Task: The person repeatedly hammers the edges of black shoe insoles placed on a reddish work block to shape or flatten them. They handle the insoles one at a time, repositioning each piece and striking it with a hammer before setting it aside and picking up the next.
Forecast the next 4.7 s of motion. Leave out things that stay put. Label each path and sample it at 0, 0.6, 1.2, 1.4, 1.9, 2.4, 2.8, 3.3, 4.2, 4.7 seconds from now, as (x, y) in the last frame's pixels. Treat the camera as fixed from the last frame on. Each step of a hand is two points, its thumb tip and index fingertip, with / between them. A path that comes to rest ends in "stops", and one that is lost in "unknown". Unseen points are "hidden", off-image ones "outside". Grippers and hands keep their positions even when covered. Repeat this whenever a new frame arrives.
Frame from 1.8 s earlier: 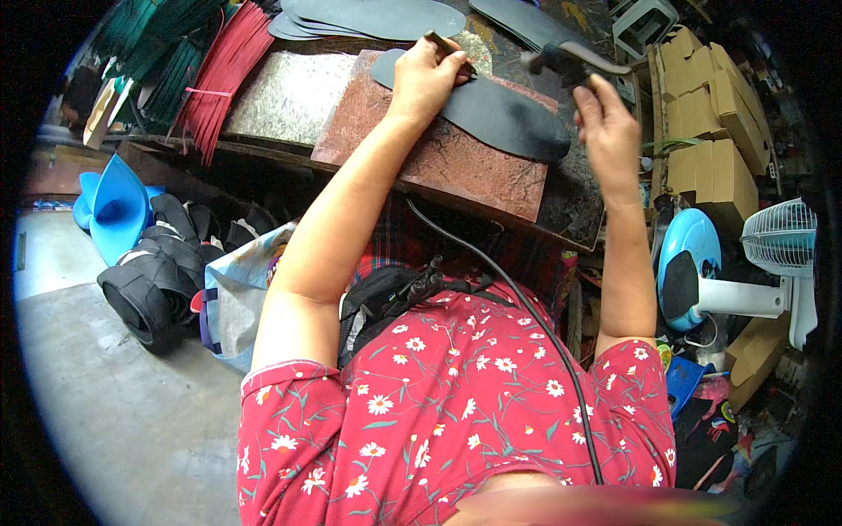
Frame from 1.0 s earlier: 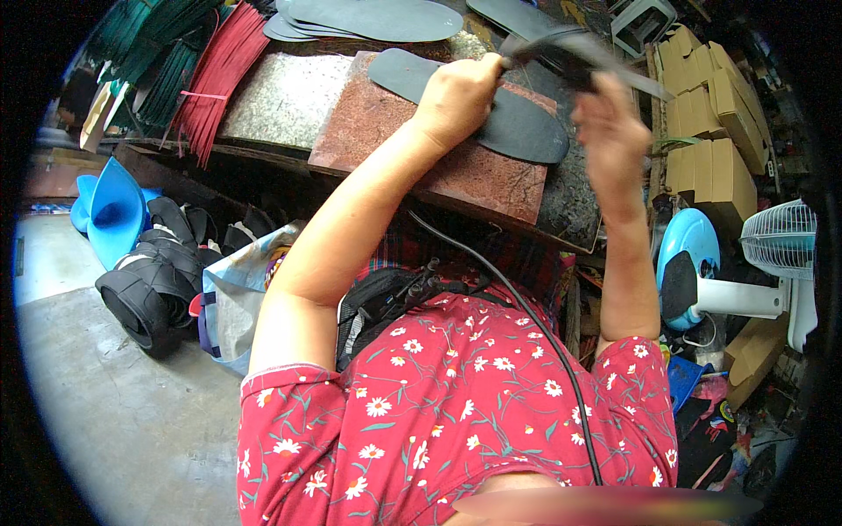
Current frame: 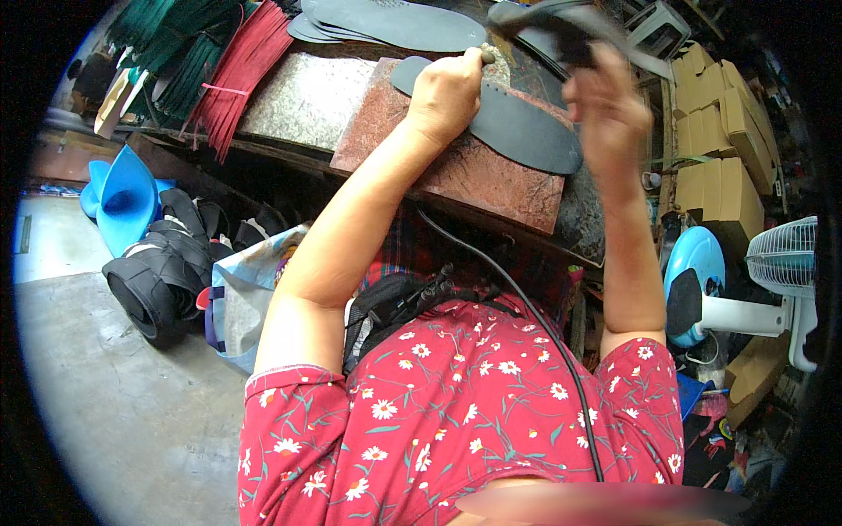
claw hammer: (568, 34) (579, 45) (572, 60) (579, 86) (576, 86) (578, 79) (563, 100) (558, 44) (611, 62) (587, 79)
metal hole punch: (485, 57) (482, 60) (499, 64) (455, 55) (474, 57) (524, 73) (434, 49) (486, 55) (460, 53) (465, 56)
left hand: (479, 69)/(470, 59) (486, 70)/(475, 61) (495, 78)/(492, 67) (474, 64)/(469, 61) (490, 66)/(484, 58) (512, 89)/(512, 77) (454, 56)/(447, 54) (478, 74)/(471, 62) (474, 61)/(468, 55) (483, 63)/(477, 62)
right hand: (578, 72)/(585, 35) (584, 78)/(584, 45) (583, 90)/(584, 62) (584, 106)/(587, 98) (584, 108)/(598, 93) (580, 103)/(589, 88) (571, 118)/(580, 109) (563, 77)/(571, 57) (620, 95)/(612, 81) (595, 104)/(595, 94)

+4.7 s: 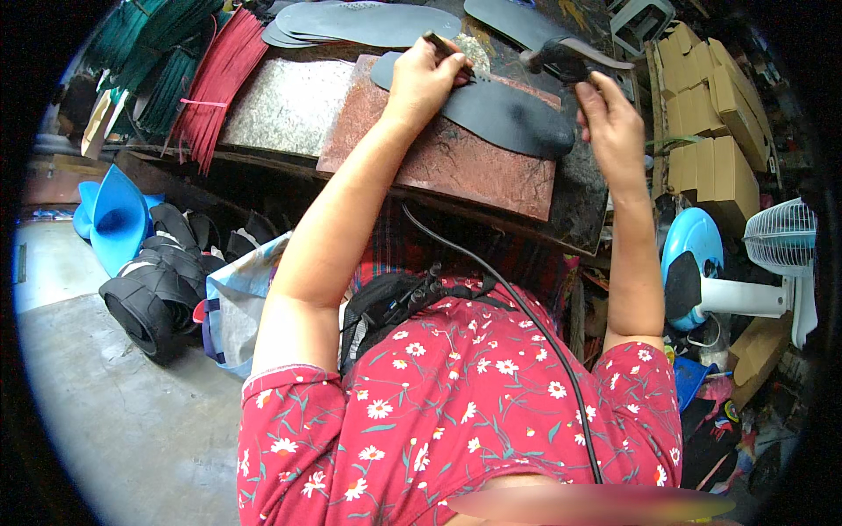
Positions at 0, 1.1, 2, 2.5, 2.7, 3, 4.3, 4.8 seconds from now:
claw hammer: (568, 63) (603, 26) (548, 60) (550, 64) (552, 82) (552, 69) (542, 78) (612, 8)
metal hole punch: (442, 49) (421, 47) (439, 43) (470, 53) (403, 32) (426, 48) (424, 45) (437, 44)
left hand: (461, 55)/(455, 54) (443, 56)/(432, 50) (460, 53)/(450, 47) (478, 63)/(465, 51) (428, 31)/(426, 34) (444, 56)/(436, 53) (441, 52)/(434, 50) (457, 58)/(444, 48)
right hand: (579, 89)/(579, 78) (619, 69)/(611, 47) (559, 87)/(565, 78) (554, 86)/(562, 75) (563, 100)/(574, 92) (570, 85)/(571, 77) (551, 97)/(561, 92) (607, 51)/(595, 29)

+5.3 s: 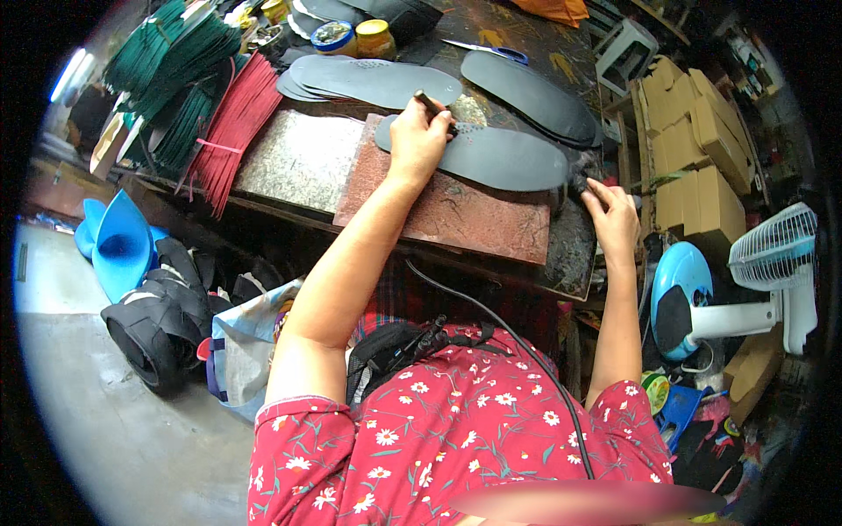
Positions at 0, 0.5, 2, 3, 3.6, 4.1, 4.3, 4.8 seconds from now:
claw hammer: (580, 178) hidden (606, 224) (606, 224) (600, 161) (535, 142) (533, 150) (543, 143)
metal hole punch: (432, 107) (342, 108) (337, 117) (415, 106) (425, 114) (432, 110) stops
black shoe insole: (479, 154) (400, 156) (378, 76) stops
black shoe insole: (529, 95) (529, 95) (461, 164) (471, 182) (487, 194) stops
left hand: (445, 113)/(441, 110) (357, 98)/(358, 97) (353, 106)/(347, 106) (435, 111)/(428, 109) (443, 121)/(434, 115) (445, 115)/(439, 111) (444, 116)/(440, 112) (452, 114)/(447, 113)
right hand: (584, 196)/(592, 180) (452, 151)/(435, 129) (490, 198)/(483, 157) (487, 207)/(487, 170) (601, 168)/(600, 166) (539, 157)/(546, 144) (538, 159)/(546, 150) (546, 161)/(551, 153)

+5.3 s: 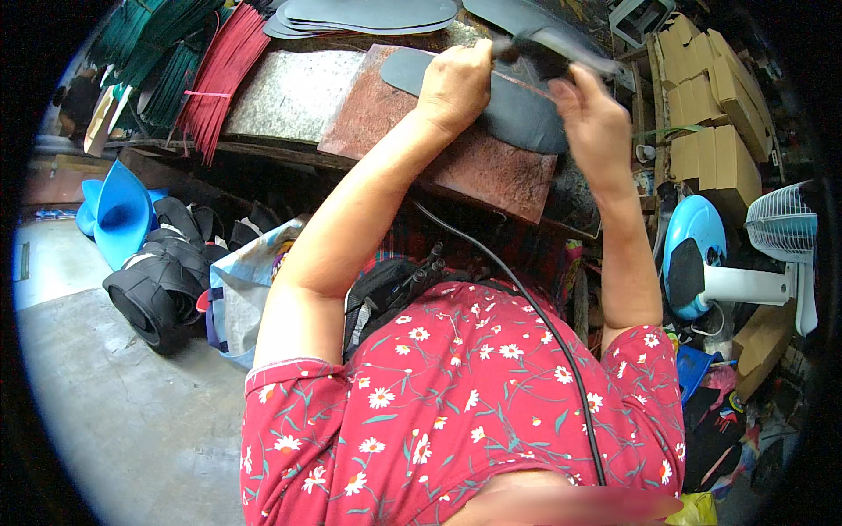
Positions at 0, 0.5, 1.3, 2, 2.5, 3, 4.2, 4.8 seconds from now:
claw hammer: (547, 59) (627, 48) (595, 79) (689, 74) (593, 83) (547, 75) outside (509, 17)
metal hole punch: (493, 51) (481, 47) (467, 45) (486, 55) (529, 75) (367, 20) (386, 34) (391, 34)
left hand: (485, 65)/(481, 56) (490, 62)/(483, 49) (489, 53)/(485, 52) (500, 70)/(493, 63) (523, 86)/(524, 78) (383, 11)/(377, 9) (403, 38)/(400, 33) (406, 34)/(402, 32)
right hand: (557, 82)/(566, 62) (598, 83)/(602, 67) (592, 102)/(597, 91) (683, 113)/(672, 96) (598, 108)/(600, 99) (558, 92)/(545, 105) (515, 29)/(517, 23) (525, 42)/(527, 40)

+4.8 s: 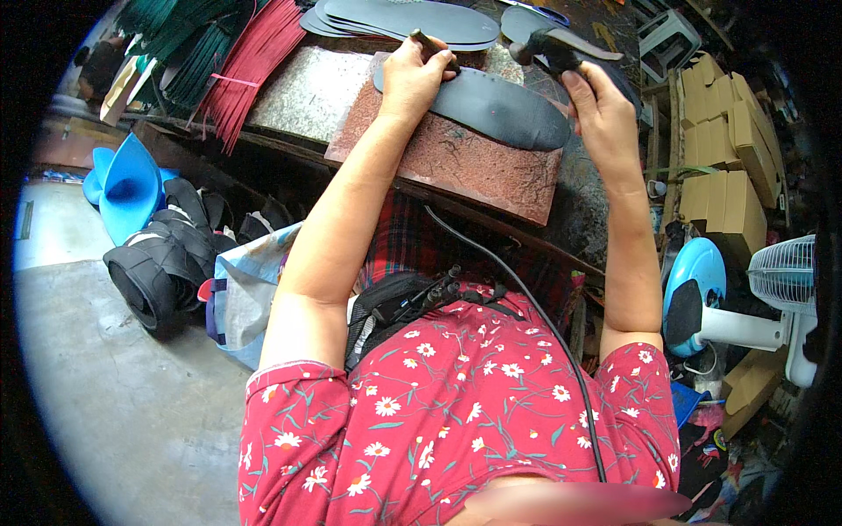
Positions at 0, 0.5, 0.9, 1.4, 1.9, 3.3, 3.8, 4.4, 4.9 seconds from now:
claw hammer: (558, 53) (583, 33) (570, 73) (559, 72) (555, 67) (596, 26) (599, 29) (619, 38) (550, 79)
metal hole punch: (430, 46) (444, 48) (430, 48) (472, 53) (500, 63) (448, 48) (450, 48) (472, 53) (422, 47)
left hand: (445, 49)/(441, 46) (460, 59)/(454, 52) (459, 54)/(456, 49) (479, 63)/(471, 57) (490, 79)/(489, 67) (465, 62)/(451, 50) (470, 59)/(459, 53) (486, 68)/(476, 54) (441, 48)/(437, 46)
right hand: (565, 77)/(566, 73) (589, 64)/(584, 53) (572, 95)/(576, 95) (558, 94)/(564, 88) (575, 85)/(577, 77) (577, 54)/(570, 43) (600, 60)/(589, 58) (587, 66)/(588, 61) (554, 94)/(562, 100)

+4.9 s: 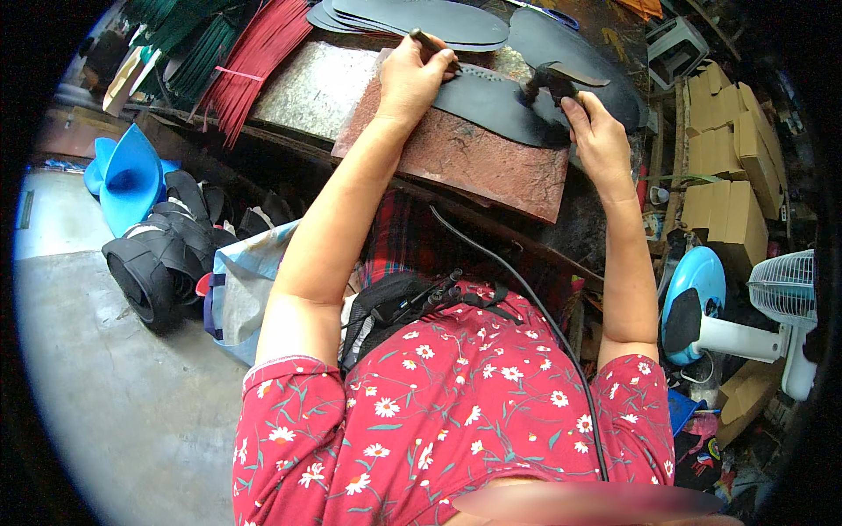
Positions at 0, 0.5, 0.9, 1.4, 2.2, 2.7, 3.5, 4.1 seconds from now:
claw hammer: (558, 83) (543, 56) (620, 35) (595, 52) (562, 67) (556, 65) (563, 83) (622, 28)
metal hole punch: (430, 46) (482, 56) (451, 46) (456, 48) (435, 46) (447, 44) (419, 39) (454, 48)
left hand: (449, 48)/(445, 46) (474, 61)/(465, 50) (472, 58)/(462, 50) (476, 59)/(467, 52) (455, 55)/(449, 50) (463, 54)/(456, 49) (448, 38)/(443, 38) (471, 61)/(461, 53)
right hand: (562, 98)/(569, 104) (552, 75)/(559, 70) (605, 69)/(597, 66) (600, 84)/(592, 86) (568, 83)/(568, 93) (557, 82)/(566, 85) (567, 98)/(571, 104) (607, 61)/(593, 63)

